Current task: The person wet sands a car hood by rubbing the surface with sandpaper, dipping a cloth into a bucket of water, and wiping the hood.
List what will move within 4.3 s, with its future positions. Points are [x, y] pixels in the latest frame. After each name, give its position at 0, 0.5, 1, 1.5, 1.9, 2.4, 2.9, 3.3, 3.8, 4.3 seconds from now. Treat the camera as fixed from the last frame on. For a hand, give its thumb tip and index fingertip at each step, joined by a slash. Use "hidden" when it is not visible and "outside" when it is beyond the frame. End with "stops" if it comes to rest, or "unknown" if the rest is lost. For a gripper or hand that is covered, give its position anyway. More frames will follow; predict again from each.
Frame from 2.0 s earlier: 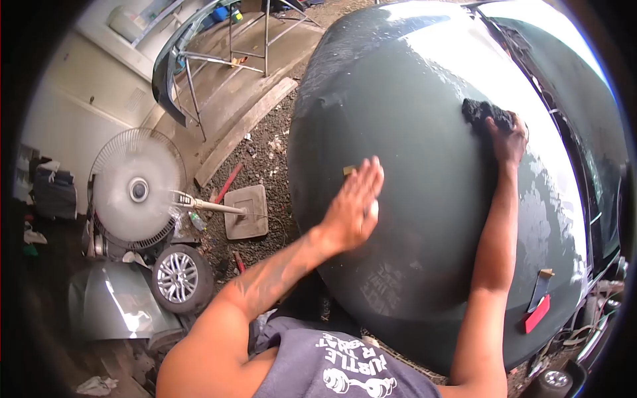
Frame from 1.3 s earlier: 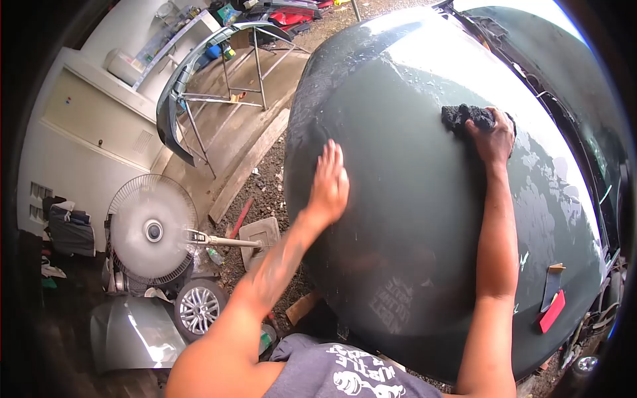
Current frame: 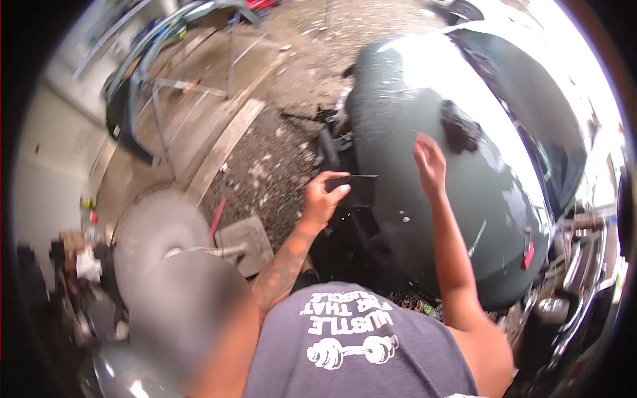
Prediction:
dark gray cloth: [460, 129] [460, 129] [460, 129] [481, 138] [480, 111] stops
dark sandpaper piece: [353, 190] [464, 173] [464, 181] [478, 172] [478, 171] [479, 170] [479, 169] [481, 166] [481, 168] hidden
left hand: [351, 190]/[351, 177] [399, 159]/[400, 137] [451, 143]/[481, 139] [479, 131]/[488, 126] [476, 105]/[485, 101] stops
right hand: [417, 148]/[422, 137] [463, 185]/[467, 176] [448, 180]/[463, 173] [467, 160]/[481, 170] [479, 158]/[490, 171] [484, 165]/[494, 175] [474, 159]/[487, 169] [476, 161]/[488, 167] [476, 162]/[489, 170] [491, 172]/[501, 179]

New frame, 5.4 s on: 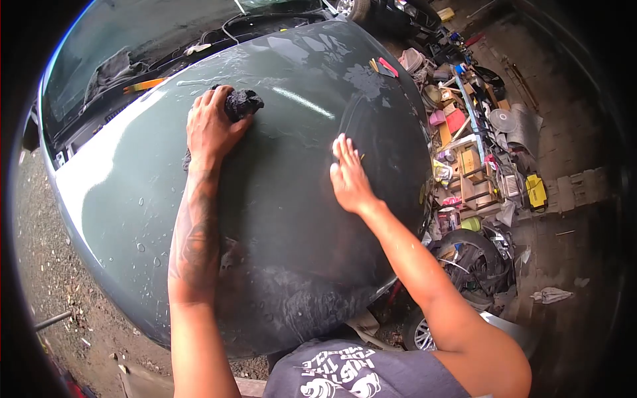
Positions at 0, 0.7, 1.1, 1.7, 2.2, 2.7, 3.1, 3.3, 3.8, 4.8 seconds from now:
dark gray cloth: [241, 104] [239, 104] [237, 103] [214, 127] stops
dark sandpaper piece: [347, 151] [366, 110] [369, 113] hidden hidden hidden hidden hidden hidden hidden
left hand: [246, 112]/[231, 89] [246, 113]/[232, 88] [247, 110]/[232, 88] [151, 191]/[126, 164] [139, 198]/[154, 182] [152, 194]/[128, 165] unknown
right hand: [336, 155]/[342, 130] [348, 118]/[356, 103] [350, 119]/[356, 105] [337, 186]/[342, 159] [347, 141]/[350, 124] [352, 119]/[357, 104] [362, 117]/[367, 105] [339, 168]/[343, 143] [349, 150]/[351, 135] [344, 171]/[349, 145]

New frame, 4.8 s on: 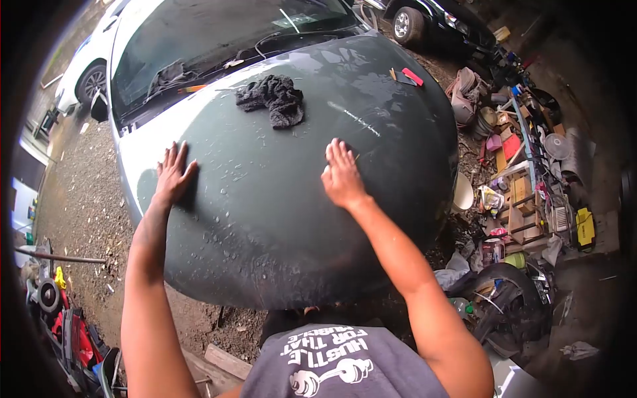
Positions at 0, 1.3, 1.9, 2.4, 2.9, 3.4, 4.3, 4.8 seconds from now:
dark sandpaper piece: hidden [410, 139] hidden hidden hidden hidden [362, 187] hidden
right hand: [331, 161]/[337, 138] [390, 141]/[397, 130] [349, 184]/[359, 161] [377, 162]/[385, 144] [369, 156]/[382, 141] [340, 182]/[351, 159] [362, 194]/[365, 174] [354, 148]/[365, 130]

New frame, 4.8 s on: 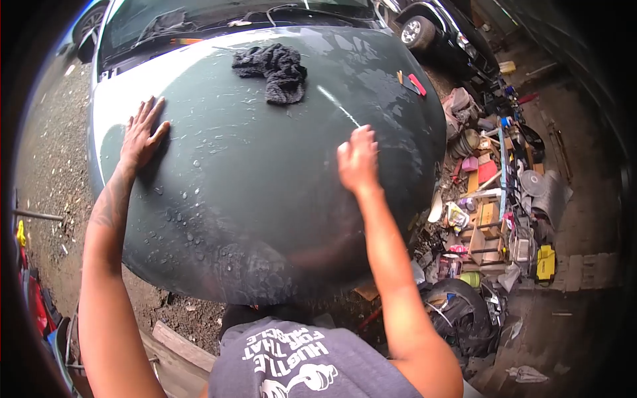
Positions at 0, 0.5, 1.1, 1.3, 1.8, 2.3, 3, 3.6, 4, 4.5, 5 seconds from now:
right hand: [349, 143]/[364, 127] [351, 103]/[359, 95] [316, 117]/[324, 101] [345, 92]/[352, 86] [320, 101]/[334, 87] [308, 115]/[313, 95] [315, 98]/[322, 86] [318, 103]/[324, 87] [314, 109]/[318, 96] [333, 92]/[344, 81] [308, 114]/[317, 95]

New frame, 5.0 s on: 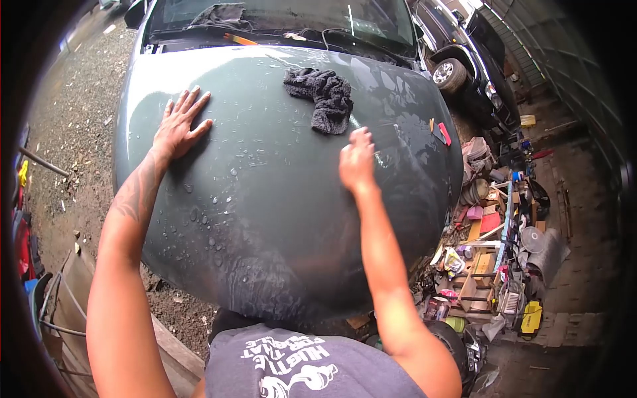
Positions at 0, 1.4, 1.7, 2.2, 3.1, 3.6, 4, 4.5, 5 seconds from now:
right hand: [347, 148]/[358, 131] [381, 136]/[388, 129] [362, 144]/[371, 132] [386, 129]/[393, 125] [353, 129]/[362, 117] [370, 130]/[379, 121] [372, 133]/[388, 124] [374, 142]/[380, 133] [340, 162]/[350, 141]

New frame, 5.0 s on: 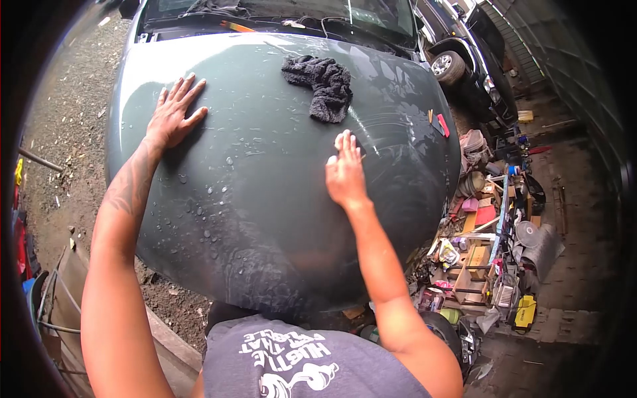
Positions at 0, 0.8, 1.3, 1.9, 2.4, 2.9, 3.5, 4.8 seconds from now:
dark gray cloth: [321, 84] [321, 84] [321, 84] [321, 84] [321, 84] [321, 84] [321, 84] [413, 226]
dark sandpaper piece: hidden hidden hidden hidden hidden [409, 308] hidden [399, 321]
right hand: [339, 151]/[349, 130] [346, 144]/[359, 127] [368, 125]/[380, 116] [344, 138]/[354, 122] [395, 125]/[398, 123] [413, 321]/[415, 308] [334, 362]/[325, 360] [410, 319]/[404, 318]

